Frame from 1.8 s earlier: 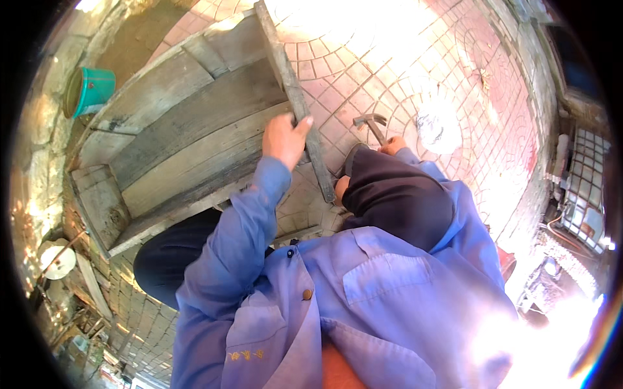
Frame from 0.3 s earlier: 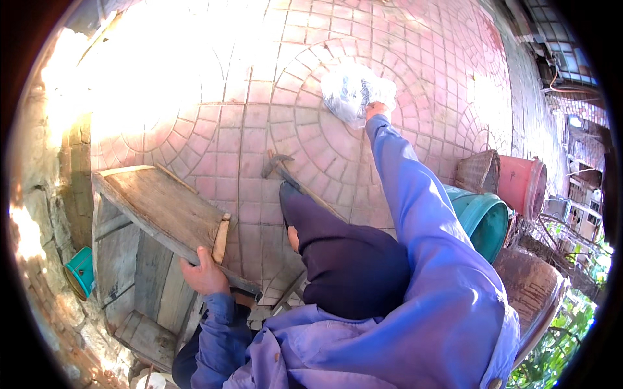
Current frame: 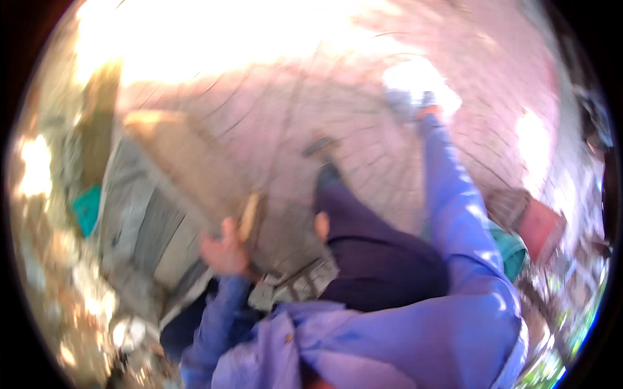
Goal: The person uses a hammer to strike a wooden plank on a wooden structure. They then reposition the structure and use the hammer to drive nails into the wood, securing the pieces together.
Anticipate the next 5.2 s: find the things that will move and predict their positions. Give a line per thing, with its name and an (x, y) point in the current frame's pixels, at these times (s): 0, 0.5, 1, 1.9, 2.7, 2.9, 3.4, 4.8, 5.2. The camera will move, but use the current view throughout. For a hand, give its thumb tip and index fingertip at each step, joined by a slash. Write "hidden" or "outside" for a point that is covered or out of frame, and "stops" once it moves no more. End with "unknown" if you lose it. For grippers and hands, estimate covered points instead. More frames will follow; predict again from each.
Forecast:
claw hammer with wooden handle: (331, 163) (331, 163) hidden hidden (344, 148) (295, 127) (173, 222) (149, 225) (153, 207)
small metal nail: hidden hidden (252, 276) (220, 241) (174, 175) (180, 168) (182, 168) hidden hidden
left hand: (230, 214)/(225, 212) (226, 216)/(229, 227) (265, 281)/(250, 273) (211, 240)/(213, 234) (175, 176)/(173, 175) (182, 171)/(179, 172) (188, 169)/(183, 171) (232, 174)/(227, 179) (233, 174)/(232, 178)
right hand: (425, 105)/(437, 100) (379, 113)/(378, 109) (261, 289)/(231, 251) (260, 226)/(242, 200) (357, 169)/(360, 163) (337, 154)/(332, 146) (212, 229)/(223, 206) (197, 235)/(203, 208) (193, 205)/(206, 181)

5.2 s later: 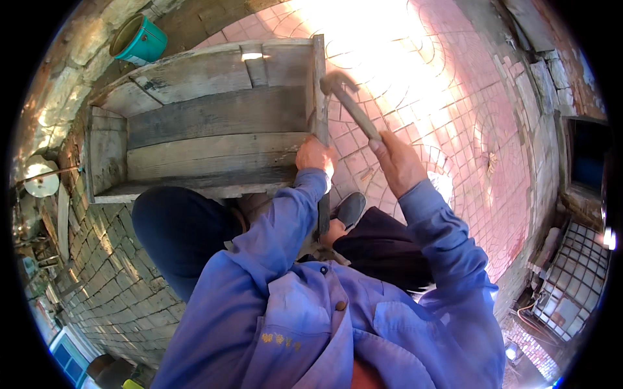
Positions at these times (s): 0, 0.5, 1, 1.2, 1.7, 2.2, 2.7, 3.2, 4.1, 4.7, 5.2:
claw hammer with wooden handle: (360, 118) (370, 121) (368, 121) (354, 122) (334, 147) (334, 152) (323, 145) (367, 80) (367, 91) (393, 129) (345, 121)
right hand: (372, 142)/(374, 139) (376, 140)/(387, 154) (373, 144)/(385, 151) (361, 150)/(371, 147) (356, 174)/(357, 152) (350, 181)/(352, 159) (343, 167)/(343, 154) (379, 128)/(379, 100) (384, 127)/(396, 132) (383, 149)/(394, 144) (342, 134)/(351, 126)

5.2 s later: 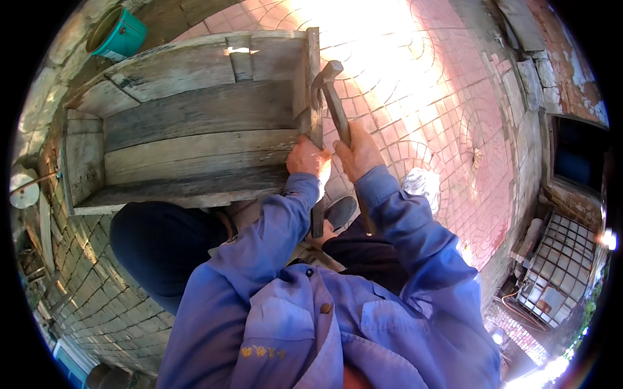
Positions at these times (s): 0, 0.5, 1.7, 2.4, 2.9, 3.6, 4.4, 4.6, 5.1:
claw hammer with wooden handle: (341, 123) (341, 124) (332, 119) (329, 60) (314, 49) (233, 99) (233, 99) (240, 116) (339, 337)
weathered wooden trough: (197, 125) (191, 126) (184, 126) (197, 122) (205, 117) (179, 128) (199, 126) stops
left hand: (323, 149)/(307, 146) (328, 147)/(310, 147) (333, 152)/(314, 142) (328, 154)/(308, 144) (322, 153)/(304, 141) (331, 148)/(309, 141) (202, 124)/(203, 114) (214, 137)/(210, 127) (262, 206)/(253, 195)
right hand: (336, 136)/(346, 128) (330, 148)/(339, 144) (390, 153)/(380, 138) outside outside (260, 141)/(255, 132) (312, 229)/(308, 218) (308, 232)/(303, 223) (319, 213)/(313, 206)

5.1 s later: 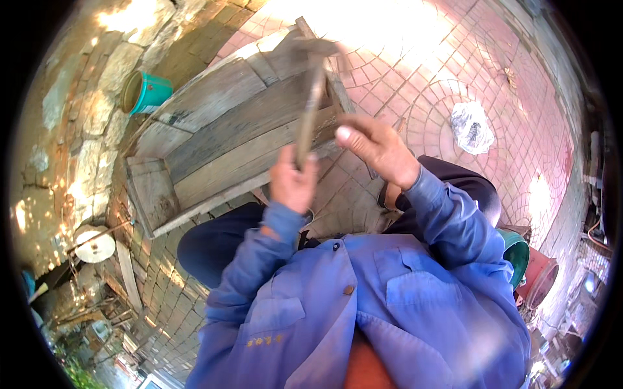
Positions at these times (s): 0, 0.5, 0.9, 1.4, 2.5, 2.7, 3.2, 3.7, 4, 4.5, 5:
claw hammer with wooden handle: (310, 110) (475, 126) (508, 145) (476, 148) (485, 219) (497, 220) (477, 211) (439, 205) (425, 196) (415, 184) (387, 163)
left hand: (313, 158)/(303, 153) (319, 123)/(321, 120) (324, 135)/(324, 133) (317, 126)/(314, 125) (338, 144)/(335, 143) (342, 152)/(337, 148) (327, 139)/(326, 139) (314, 136)/(314, 134) (347, 133)/(347, 126) (353, 132)/(353, 128) (358, 134)/(357, 133)
right hand: (348, 130)/(347, 133) (474, 108)/(466, 111) (496, 113)/(479, 109) (466, 115)/(453, 115) (410, 191)/(408, 196) (409, 189)/(408, 197) (398, 188)/(399, 199) (385, 189)/(390, 199) (384, 189)/(388, 201) (387, 187)/(390, 193) (388, 179)/(393, 165)

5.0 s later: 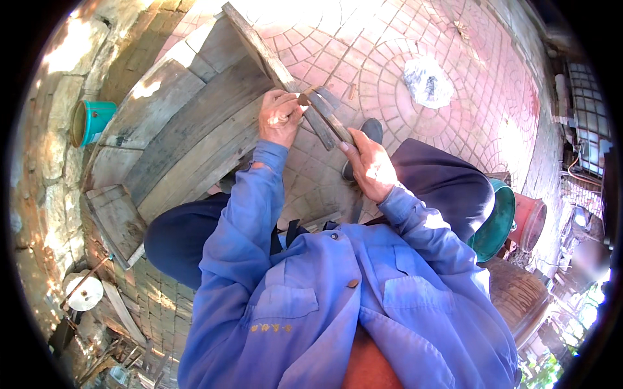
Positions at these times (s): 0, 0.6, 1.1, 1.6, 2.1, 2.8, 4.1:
claw hammer with wooden handle: (334, 124) (357, 122) (362, 121) (357, 131) (356, 128) (358, 117) (367, 120)
weathered wooden trough: (187, 136) (187, 136) (187, 114) (194, 116) (194, 114) (184, 126) (189, 137)
left hand: (303, 107)/(302, 106) (291, 104)/(301, 87) (292, 95)/(303, 89) (310, 84)/(293, 85) (309, 82)/(293, 84) (319, 66)/(308, 64) (306, 60)/(310, 51)
right hand: (345, 146)/(347, 131) (361, 143)/(360, 140) (362, 133)/(360, 145) (354, 142)/(354, 153) (354, 140)/(353, 151) (360, 141)/(361, 132) (376, 137)/(383, 145)

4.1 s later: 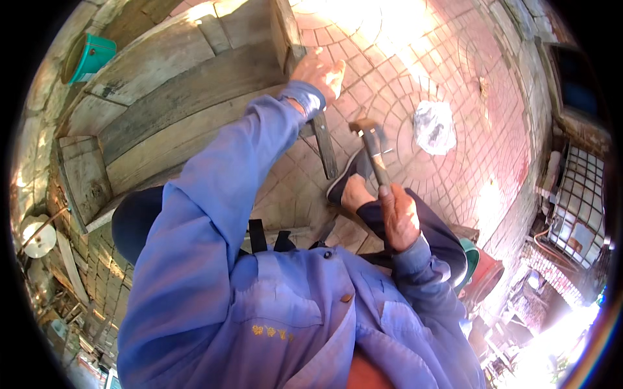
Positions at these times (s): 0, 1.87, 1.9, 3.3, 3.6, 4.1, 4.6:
claw hammer with wooden handle: (378, 163) (349, 168) (342, 171) (452, 111) (400, 159) (388, 175) (388, 175)
weathered wooden trough: (180, 109) (177, 107) (176, 106) (176, 108) (181, 105) (225, 88) (219, 82)
left hand: (334, 73)/(340, 63) (334, 71)/(341, 57) (334, 70)/(342, 58) (303, 78)/(287, 64) (302, 88)/(290, 85) (292, 89)/(283, 88) (281, 98)/(270, 105)
right hand: (381, 185)/(383, 192) (350, 194)/(355, 193) (348, 194)/(353, 193) (445, 135)/(447, 130) (399, 170)/(402, 167) (391, 168)/(393, 168) (419, 140)/(419, 139)

